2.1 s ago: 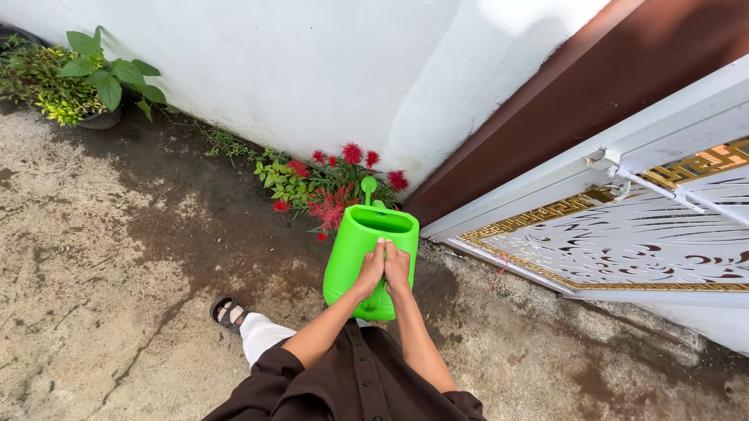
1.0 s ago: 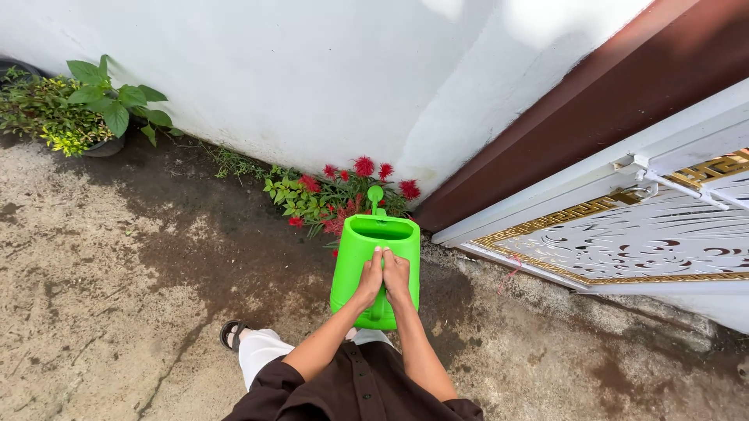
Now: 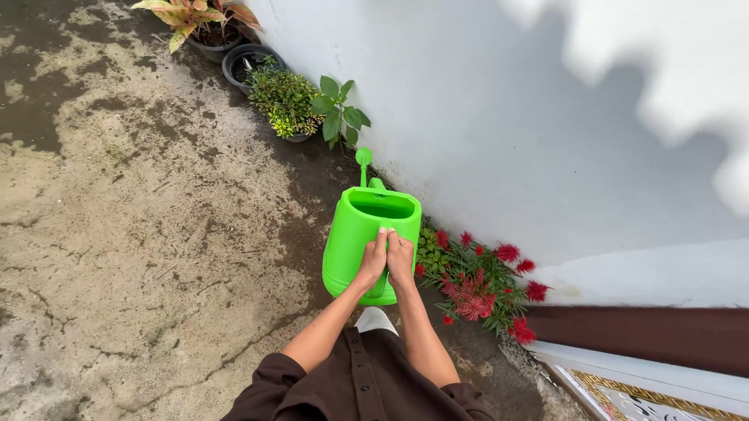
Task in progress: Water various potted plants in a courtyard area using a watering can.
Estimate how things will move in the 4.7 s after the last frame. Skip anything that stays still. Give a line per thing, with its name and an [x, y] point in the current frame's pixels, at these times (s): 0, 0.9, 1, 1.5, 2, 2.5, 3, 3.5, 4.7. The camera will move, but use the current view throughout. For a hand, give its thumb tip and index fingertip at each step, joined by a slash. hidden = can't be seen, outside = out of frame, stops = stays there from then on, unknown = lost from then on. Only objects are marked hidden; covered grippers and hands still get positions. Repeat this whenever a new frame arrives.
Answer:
green plastic watering can: [372, 241] [324, 113] [313, 104] [268, 97] [193, 64] [155, 9] outside outside outside
left hand: [382, 230]/[393, 243] [328, 98]/[344, 120] [319, 88]/[334, 108] [273, 83]/[288, 105] [202, 49]/[219, 72] outside/[179, 19] outside outside outside
right hand: [391, 229]/[382, 243] [336, 98]/[334, 115] [326, 86]/[320, 99] [281, 84]/[272, 95] [210, 52]/[200, 61] outside/[159, 7] outside outside outside

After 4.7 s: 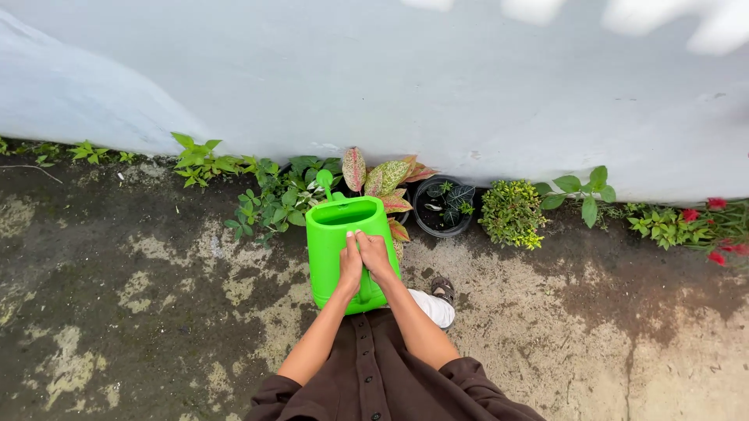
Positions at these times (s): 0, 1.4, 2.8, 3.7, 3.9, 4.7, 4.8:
green plastic watering can: [353, 251] [580, 267] outside outside outside outside outside
left hand: [349, 233]/[365, 243] [588, 250]/[586, 270] outside outside outside outside outside
right hand: [357, 230]/[352, 246] [598, 254]/[584, 259] outside outside outside outside outside

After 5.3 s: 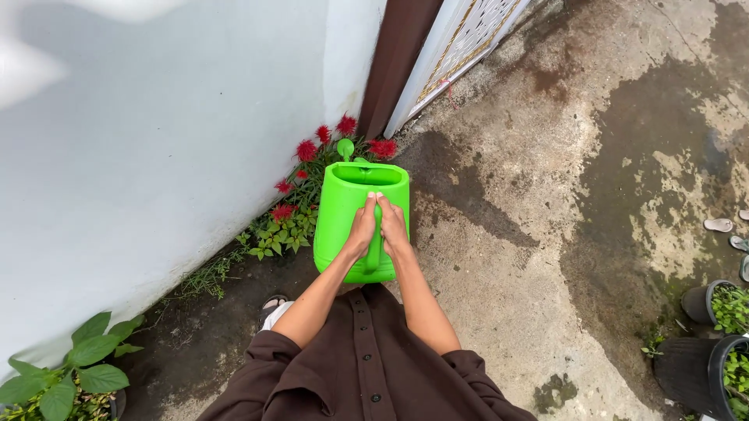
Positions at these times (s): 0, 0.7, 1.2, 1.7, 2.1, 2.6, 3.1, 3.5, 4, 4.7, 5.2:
green plastic watering can: [363, 219] [339, 237] [324, 248] [310, 246] [350, 240] [356, 232] [344, 227] [397, 268] [540, 351] [660, 395] outside
left hand: [370, 193]/[388, 203] [351, 212]/[366, 233] [335, 226]/[345, 251] [328, 228]/[338, 251] [358, 220]/[368, 244] [360, 211]/[375, 223] [358, 218]/[370, 237] [415, 265]/[416, 289] [561, 354]/[553, 371] [683, 398]/[662, 413] outside
right hand: [380, 194]/[372, 206] [361, 215]/[350, 227] [344, 230]/[332, 237] [337, 231]/[326, 239] [366, 223]/[356, 227] [369, 210]/[363, 224] [369, 222]/[356, 229] [424, 272]/[410, 273] [563, 364]/[545, 361] [683, 413]/[667, 406] outside

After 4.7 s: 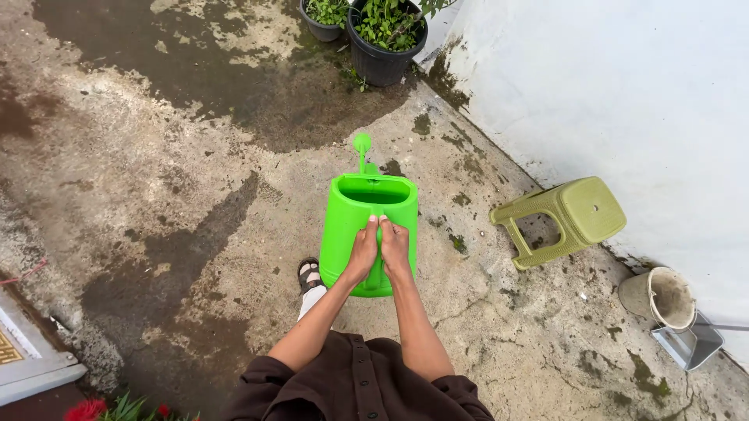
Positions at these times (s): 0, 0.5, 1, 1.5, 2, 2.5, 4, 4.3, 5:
green plastic watering can: [369, 232] [340, 113] [359, 30] outside outside outside outside outside outside
left hand: [370, 217]/[385, 228] [343, 107]/[356, 121] [365, 14]/[377, 32] outside outside outside outside outside outside
right hand: [383, 216]/[378, 230] [351, 99]/[339, 110] [373, 18]/[363, 21] outside outside outside outside outside outside

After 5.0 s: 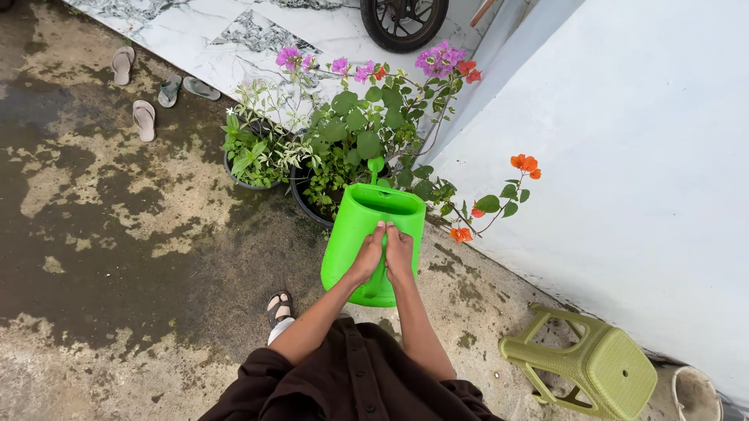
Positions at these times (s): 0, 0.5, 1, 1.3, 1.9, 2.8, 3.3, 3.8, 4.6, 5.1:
green plastic watering can: [373, 241] [338, 237] [341, 232] [356, 233] [365, 228] [356, 224] [354, 259] [312, 248] [230, 172] [260, 115]
left hand: [380, 223]/[394, 231] [348, 217]/[362, 224] [352, 214]/[368, 229] [370, 218]/[381, 228] [381, 214]/[393, 236] [367, 207]/[382, 226] [361, 241]/[381, 253] [313, 232]/[334, 243] [236, 155]/[257, 172] [260, 94]/[282, 106]
right hand: [391, 223]/[382, 235] [358, 214]/[350, 226] [363, 213]/[352, 226] [380, 220]/[367, 227] [391, 217]/[379, 223] [377, 208]/[367, 222] [371, 239]/[366, 255] [325, 227]/[326, 246] [250, 156]/[248, 173] [271, 93]/[270, 110]

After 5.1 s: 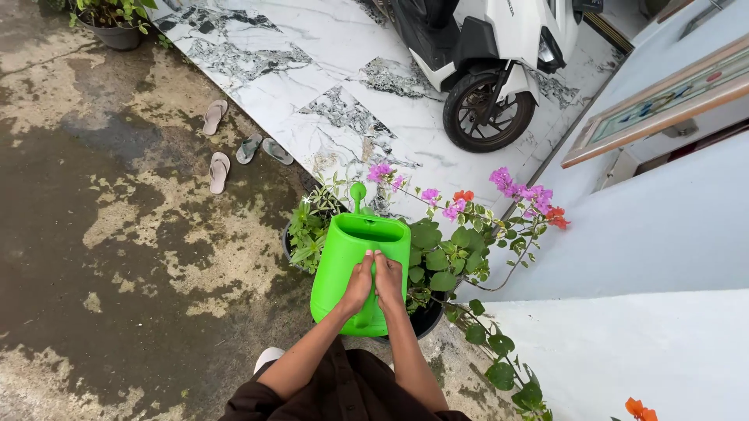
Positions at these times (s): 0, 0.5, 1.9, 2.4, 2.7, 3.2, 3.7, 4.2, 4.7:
green plastic watering can: [362, 270] [285, 198] outside outside outside outside outside outside outside
left hand: [368, 251]/[385, 263] [286, 183]/[304, 192] outside outside outside outside outside outside outside
right hand: [378, 250]/[373, 268] [299, 179]/[296, 196] outside outside outside outside outside outside outside

